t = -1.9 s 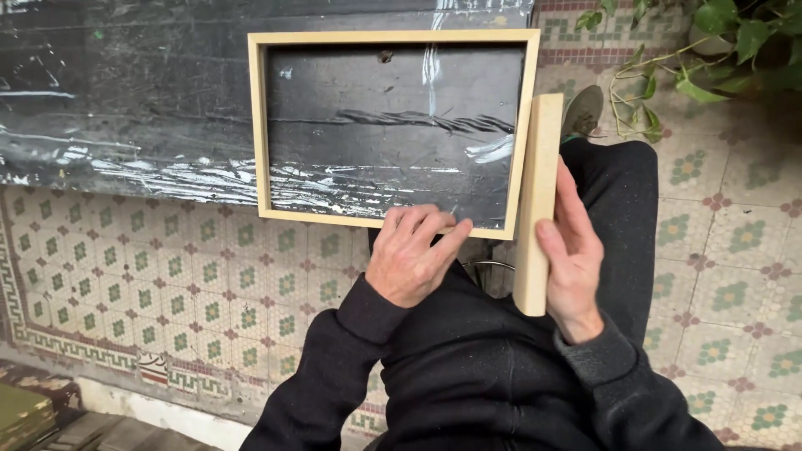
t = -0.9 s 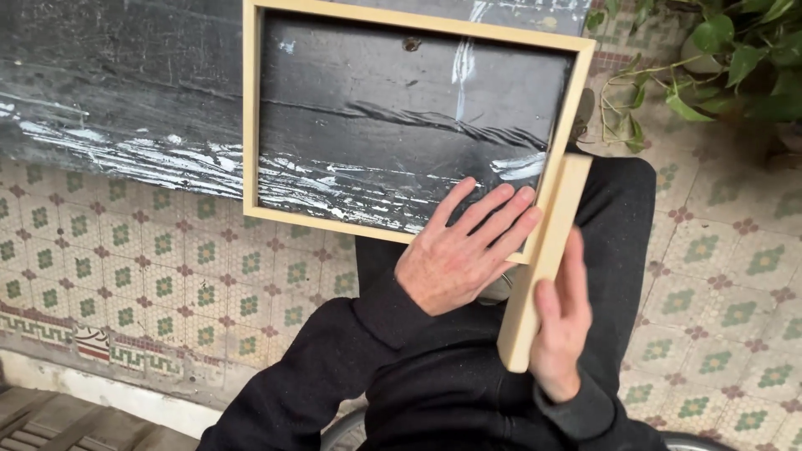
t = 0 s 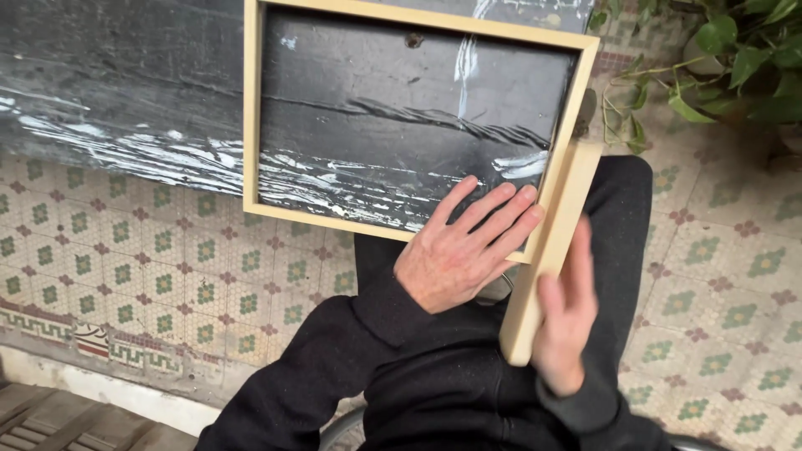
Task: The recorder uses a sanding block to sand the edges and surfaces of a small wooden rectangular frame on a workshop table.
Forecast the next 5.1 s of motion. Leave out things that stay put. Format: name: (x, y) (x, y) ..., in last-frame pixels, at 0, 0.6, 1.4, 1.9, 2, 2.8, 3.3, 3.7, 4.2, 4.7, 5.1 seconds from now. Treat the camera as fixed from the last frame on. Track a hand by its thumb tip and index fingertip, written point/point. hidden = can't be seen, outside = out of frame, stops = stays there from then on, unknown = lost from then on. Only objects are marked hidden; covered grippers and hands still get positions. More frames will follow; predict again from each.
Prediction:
long wooden sanding block: (551, 253) (611, 75) (568, 216) (552, 266) (555, 255) (599, 147) (587, 178) (586, 82) (584, 71) (562, 132) outside
rectangular wooden frame: (409, 127) (414, 122) (415, 138) (411, 134) (412, 127) (418, 139) (415, 146) (402, 143) (437, 130) (436, 135) (444, 118)
left hand: (514, 263)/(539, 203) (511, 265)/(544, 208) (516, 260)/(540, 205) (516, 270)/(545, 171) (520, 273)/(551, 158) (514, 275)/(557, 161) (513, 281)/(551, 169) (502, 275)/(550, 169) (495, 264)/(525, 169) (491, 264)/(515, 172) (494, 262)/(521, 162)
right hand: (555, 245)/(594, 191) (610, 96)/(649, 37) (565, 209)/(601, 157) (543, 279)/(582, 228) (551, 261)/(593, 205) (587, 141)/(631, 76) (585, 171)/(626, 103) (580, 114)/(629, 41) (566, 106)/(617, 35) (549, 150)/(590, 74) (582, 19)/outside

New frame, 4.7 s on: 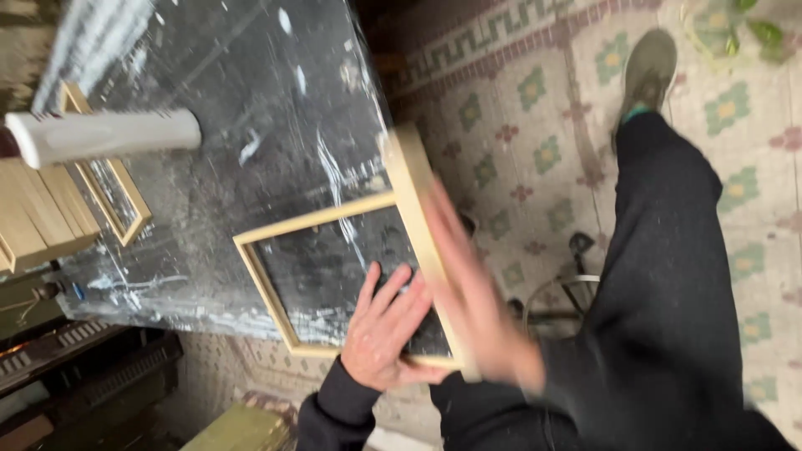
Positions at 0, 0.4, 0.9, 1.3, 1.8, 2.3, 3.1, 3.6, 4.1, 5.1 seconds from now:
long wooden sanding block: (430, 251) (382, 127) (410, 176) (433, 231) (441, 267) (481, 381) (457, 292) (422, 196) (398, 247) (459, 385)
rectangular wooden frame: (348, 282) (342, 273) (333, 284) (336, 281) (345, 262) (351, 265) (358, 255) (355, 261) (345, 265) (348, 264)
left hand: (455, 359)/(428, 282) (450, 360)/(421, 277) (444, 354)/(416, 284) (457, 358)/(416, 281) (472, 357)/(427, 274) (474, 365)/(434, 274) (484, 366)/(448, 268) (478, 366)/(441, 276) (475, 367)/(428, 278) (467, 364)/(428, 275)
right hand: (432, 265)/(431, 193) (390, 167)/(394, 96) (403, 206)/(400, 150) (426, 253)/(446, 179) (439, 313)/(463, 236) (474, 368)/(497, 304) (446, 322)/(474, 247) (421, 237)/(435, 159) (408, 274)/(396, 225) (455, 376)/(461, 329)

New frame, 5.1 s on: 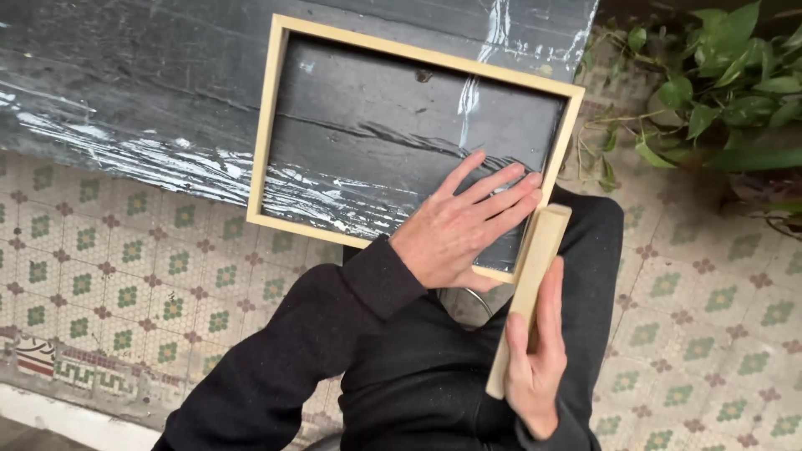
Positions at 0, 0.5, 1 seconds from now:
long wooden sanding block: (529, 301) (657, 145) (626, 280)
rectangular wooden frame: (407, 150) (417, 146) (430, 147)
left hand: (493, 295)/(534, 191) (489, 297)/(539, 190) (492, 291)/(518, 202)
right hand: (525, 292)/(565, 246) (653, 151)/(706, 107) (628, 295)/(638, 263)

